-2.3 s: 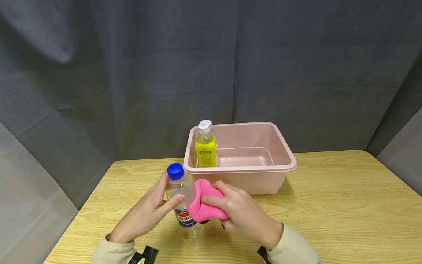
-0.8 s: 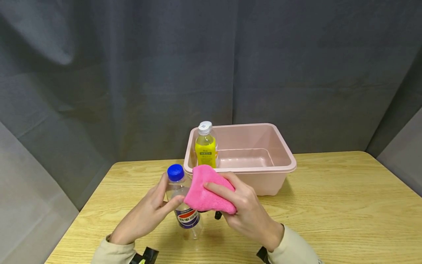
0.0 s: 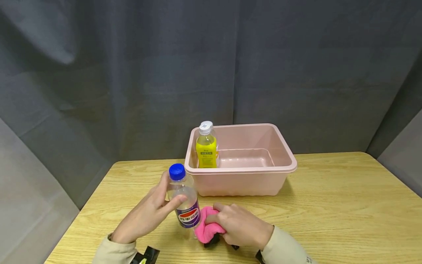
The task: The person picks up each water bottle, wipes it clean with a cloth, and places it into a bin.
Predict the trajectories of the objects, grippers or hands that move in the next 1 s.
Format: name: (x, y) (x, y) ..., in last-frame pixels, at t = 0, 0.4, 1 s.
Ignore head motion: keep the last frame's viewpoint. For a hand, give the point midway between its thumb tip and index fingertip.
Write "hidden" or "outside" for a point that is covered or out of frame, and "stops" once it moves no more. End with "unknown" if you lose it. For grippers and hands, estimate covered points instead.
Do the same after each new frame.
pink cleaning cloth with black trim: (209, 225) (210, 224) (210, 205)
right hand: (221, 226) (222, 225) (221, 208)

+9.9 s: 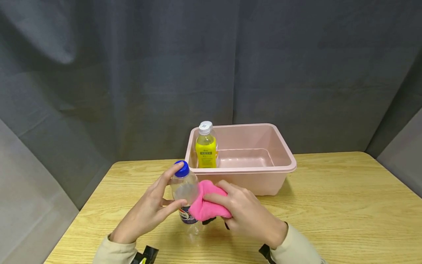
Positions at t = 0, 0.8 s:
pink cleaning cloth with black trim: (209, 202) (209, 193)
right hand: (219, 202) (220, 194)

